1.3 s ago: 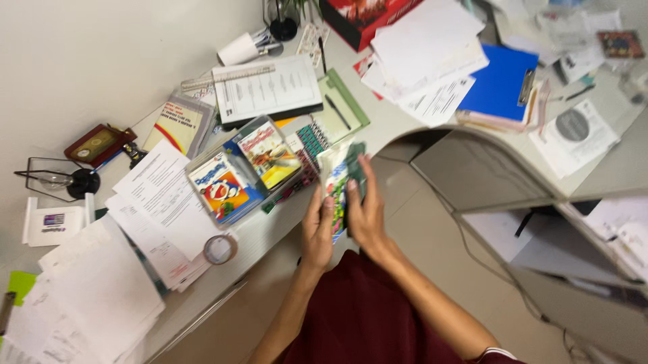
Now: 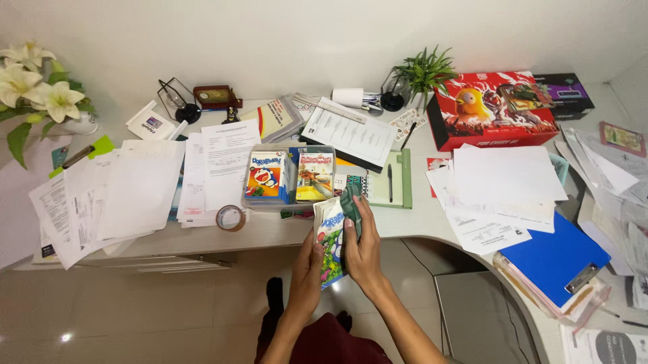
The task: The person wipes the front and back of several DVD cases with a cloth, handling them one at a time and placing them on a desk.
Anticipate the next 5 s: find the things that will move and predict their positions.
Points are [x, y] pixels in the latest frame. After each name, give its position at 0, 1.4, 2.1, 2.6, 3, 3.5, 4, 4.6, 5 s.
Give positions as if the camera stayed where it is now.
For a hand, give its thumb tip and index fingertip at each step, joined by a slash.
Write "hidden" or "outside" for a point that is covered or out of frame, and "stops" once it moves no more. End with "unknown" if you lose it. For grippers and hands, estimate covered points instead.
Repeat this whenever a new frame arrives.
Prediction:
Doraemon comic book with green front and white back: [330, 241] [213, 142] [195, 158] [247, 183] [310, 203] [345, 232] [327, 221] [268, 199] [194, 207]
green plaid cloth: [350, 207] [219, 173] [230, 195] [286, 215] [339, 241] [351, 260] [342, 238] [259, 219] [186, 223]
left hand: [317, 244]/[322, 224] [186, 153]/[205, 141] [166, 159]/[188, 149] [226, 186]/[219, 168] [319, 218]/[299, 188] [329, 248]/[347, 236] [309, 250]/[328, 250] [244, 221]/[253, 199] [172, 230]/[179, 208]
right hand: [350, 222]/[355, 198] [217, 194]/[207, 172] [238, 180]/[241, 162] [297, 190]/[295, 173] [351, 217]/[346, 197] [353, 244]/[348, 218] [334, 231]/[334, 204] [255, 220]/[248, 184] [181, 225]/[155, 207]

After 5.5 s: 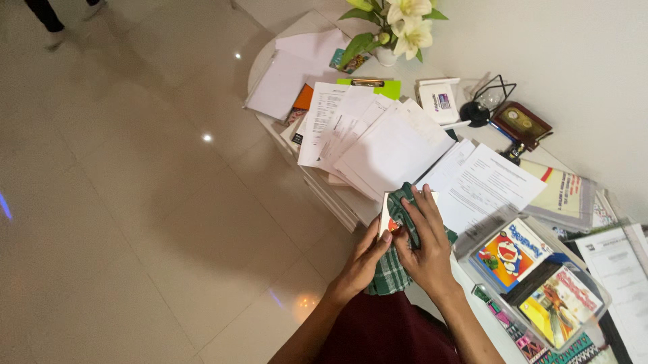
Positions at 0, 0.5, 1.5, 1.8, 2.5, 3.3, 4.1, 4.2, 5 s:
Doraemon comic book with green front and white back: [405, 229] [433, 248] [471, 324] [478, 313] [449, 311] [402, 328] [326, 324] [322, 322] [306, 326]
green plaid cloth: [399, 241] [432, 275] [479, 363] [490, 344] [467, 338] [414, 335] [338, 338] [335, 342] [321, 353]
left hand: [388, 232]/[392, 209] [413, 255]/[411, 228] [455, 335]/[450, 304] [468, 327]/[461, 295] [445, 328]/[435, 291] [402, 351]/[384, 311] [323, 347]/[310, 312] [317, 345]/[304, 312] [301, 352]/[288, 323]
right hand: [398, 229]/[402, 199] [424, 268]/[424, 245] [469, 346]/[478, 327] [493, 326]/[509, 304] [469, 312]/[473, 293] [409, 307]/[402, 283] [331, 313]/[316, 296] [325, 319]/[311, 303] [314, 349]/[296, 338]

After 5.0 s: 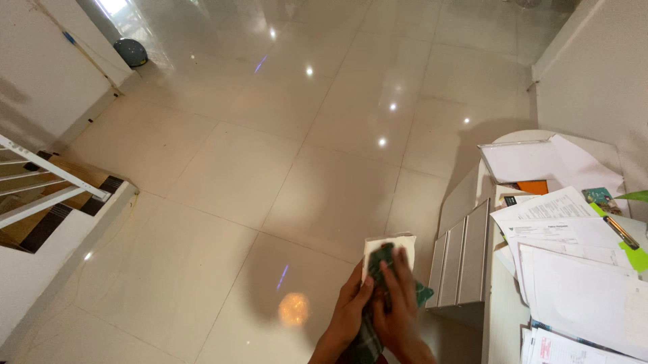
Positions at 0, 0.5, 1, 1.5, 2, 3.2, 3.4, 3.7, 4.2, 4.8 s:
Doraemon comic book with green front and white back: [388, 270] [397, 272] [424, 303] outside outside outside outside outside outside outside
green plaid cloth: [385, 293] [401, 286] [428, 319] outside outside outside outside outside outside outside
left hand: [369, 277]/[374, 255] [384, 277]/[390, 258] [415, 309]/[419, 284] outside/[475, 349] outside outside outside outside outside outside
right hand: [379, 287]/[385, 262] [408, 272]/[418, 246] [441, 305]/[454, 279] outside outside outside outside outside outside outside

